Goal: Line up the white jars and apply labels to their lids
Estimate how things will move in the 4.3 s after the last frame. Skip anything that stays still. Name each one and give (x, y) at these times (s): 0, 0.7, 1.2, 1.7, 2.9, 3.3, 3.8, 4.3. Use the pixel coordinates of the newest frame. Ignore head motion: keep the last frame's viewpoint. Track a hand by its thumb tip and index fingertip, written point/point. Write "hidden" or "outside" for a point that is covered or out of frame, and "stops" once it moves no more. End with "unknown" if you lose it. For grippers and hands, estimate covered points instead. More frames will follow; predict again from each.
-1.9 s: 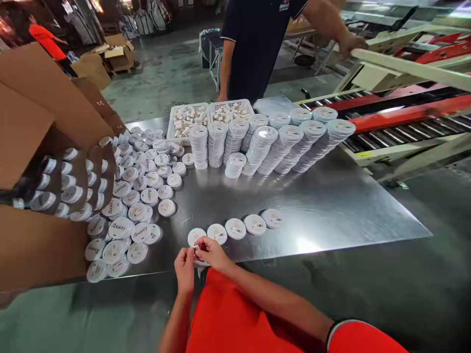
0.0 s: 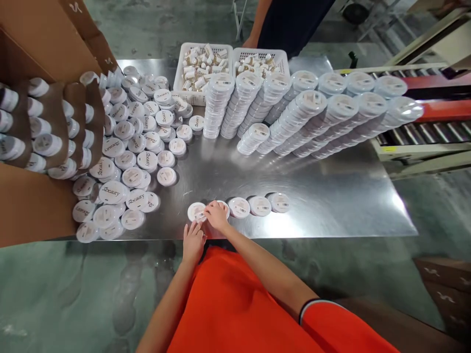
white round jar: (197, 212) (197, 212) (197, 212) (193, 213) (220, 211) stops
white round jar: (220, 209) (220, 209) (220, 209) (220, 209) (220, 209) (220, 209) (209, 205) (209, 205)
white round jar: (278, 202) (278, 202) (278, 202) (278, 202) (269, 199) (267, 205) stops
label backing strip: hidden hidden hidden (192, 251) (213, 248) (210, 248) (202, 251) (218, 246)
left hand: (202, 235)/(205, 235) (202, 236)/(205, 233) (201, 234)/(204, 236) (179, 251)/(177, 247) (204, 245)/(198, 243) (203, 246)/(199, 244) (191, 251)/(188, 250) unknown
right hand: (205, 211)/(204, 214) (200, 212)/(204, 211) (206, 207)/(205, 206) (194, 226)/(190, 211) (270, 212)/(271, 199) (250, 216)/(251, 198) (220, 221)/(216, 205) (221, 221)/(219, 208)

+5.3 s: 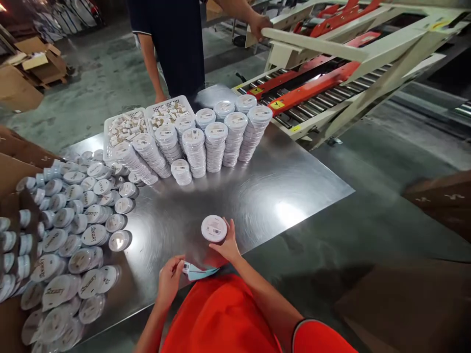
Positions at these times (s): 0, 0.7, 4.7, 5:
white round jar: hidden hidden (93, 258) (141, 238)
white round jar: hidden hidden (93, 278) (131, 259)
white round jar: hidden hidden (73, 312) (95, 289)
label backing strip: (199, 272) (169, 296) (102, 320) (120, 318)
left hand: (182, 261)/(185, 261) (148, 294)/(152, 291) (92, 314)/(95, 318) (111, 303)/(115, 307)
right hand: (211, 243)/(229, 219) (204, 236)/(223, 224) (100, 289)/(87, 281) (145, 269)/(140, 258)

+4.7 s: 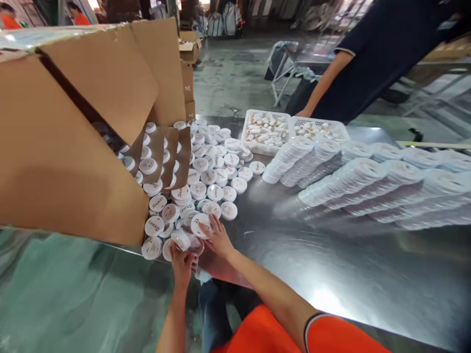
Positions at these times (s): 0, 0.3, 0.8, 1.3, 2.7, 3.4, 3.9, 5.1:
white round jar: (211, 211) (253, 224) (267, 228) stops
white round jar: (201, 226) (232, 234) (244, 232) (283, 258) (293, 257) (293, 257) (293, 257) (292, 266)
white round jar: hidden hidden (230, 227) (259, 250) (260, 251) (255, 256) (252, 243) (259, 261)
white round jar: (181, 239) (203, 236) (219, 241) hidden (240, 260) stops
label backing strip: (196, 265) (213, 276) (228, 281) hidden hidden hidden hidden (257, 297)
left hand: (190, 253)/(190, 258) (208, 257)/(208, 263) (224, 259)/(226, 256) unknown
right hand: (207, 239)/(200, 225) (245, 253)/(241, 239) (230, 245)/(223, 224) (266, 262)/(257, 254) (263, 260)/(258, 248) (260, 269)/(257, 250) (253, 258)/(249, 241) (297, 254)/(290, 260)

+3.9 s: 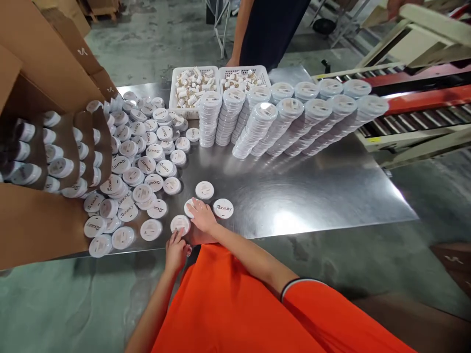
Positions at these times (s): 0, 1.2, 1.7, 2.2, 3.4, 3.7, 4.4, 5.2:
white round jar: (204, 190) (204, 190) (204, 190) (204, 190) (235, 212) stops
white round jar: (223, 208) (224, 215) (226, 214) hidden (219, 216) stops
white round jar: (192, 208) (199, 221) stops
white round jar: (151, 229) (151, 229) (151, 229) (151, 229) (151, 229) (156, 229) (161, 230) (161, 230)
label backing strip: hidden (199, 248) (198, 247) hidden (173, 252) (161, 264) (160, 258) (223, 230)
left hand: (186, 245)/(187, 251) (196, 240)/(195, 247) (196, 241)/(196, 248) (195, 243)/(196, 250) (160, 248)/(162, 256) (141, 270)/(146, 275) (142, 257)/(148, 258) (225, 229)/(222, 234)
right hand: (193, 219)/(189, 207) (227, 204)/(225, 210) (223, 218)/(230, 210) unknown

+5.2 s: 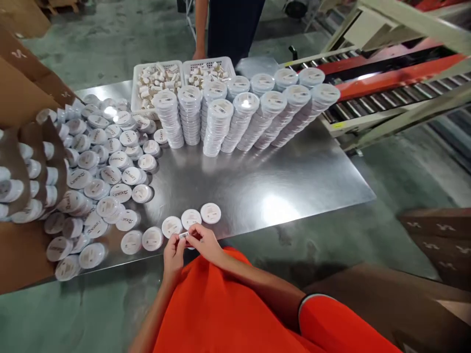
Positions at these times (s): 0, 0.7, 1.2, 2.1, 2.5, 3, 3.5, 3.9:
label backing strip: (184, 238) (220, 241) hidden hidden hidden hidden (198, 235) (190, 240)
left hand: (185, 237)/(185, 241) (217, 235)/(218, 237) (215, 234)/(217, 233) (214, 233)/(218, 232) (214, 233)/(218, 234) (215, 233)/(217, 236) (196, 229)/(198, 236) (192, 239)/(192, 245)
right hand: (187, 238)/(189, 237) (221, 213)/(222, 216) (218, 213)/(218, 216) (217, 213)/(217, 216) (217, 213)/(217, 217) (215, 213)/(218, 211) (200, 234)/(199, 230) (193, 239)/(195, 240)

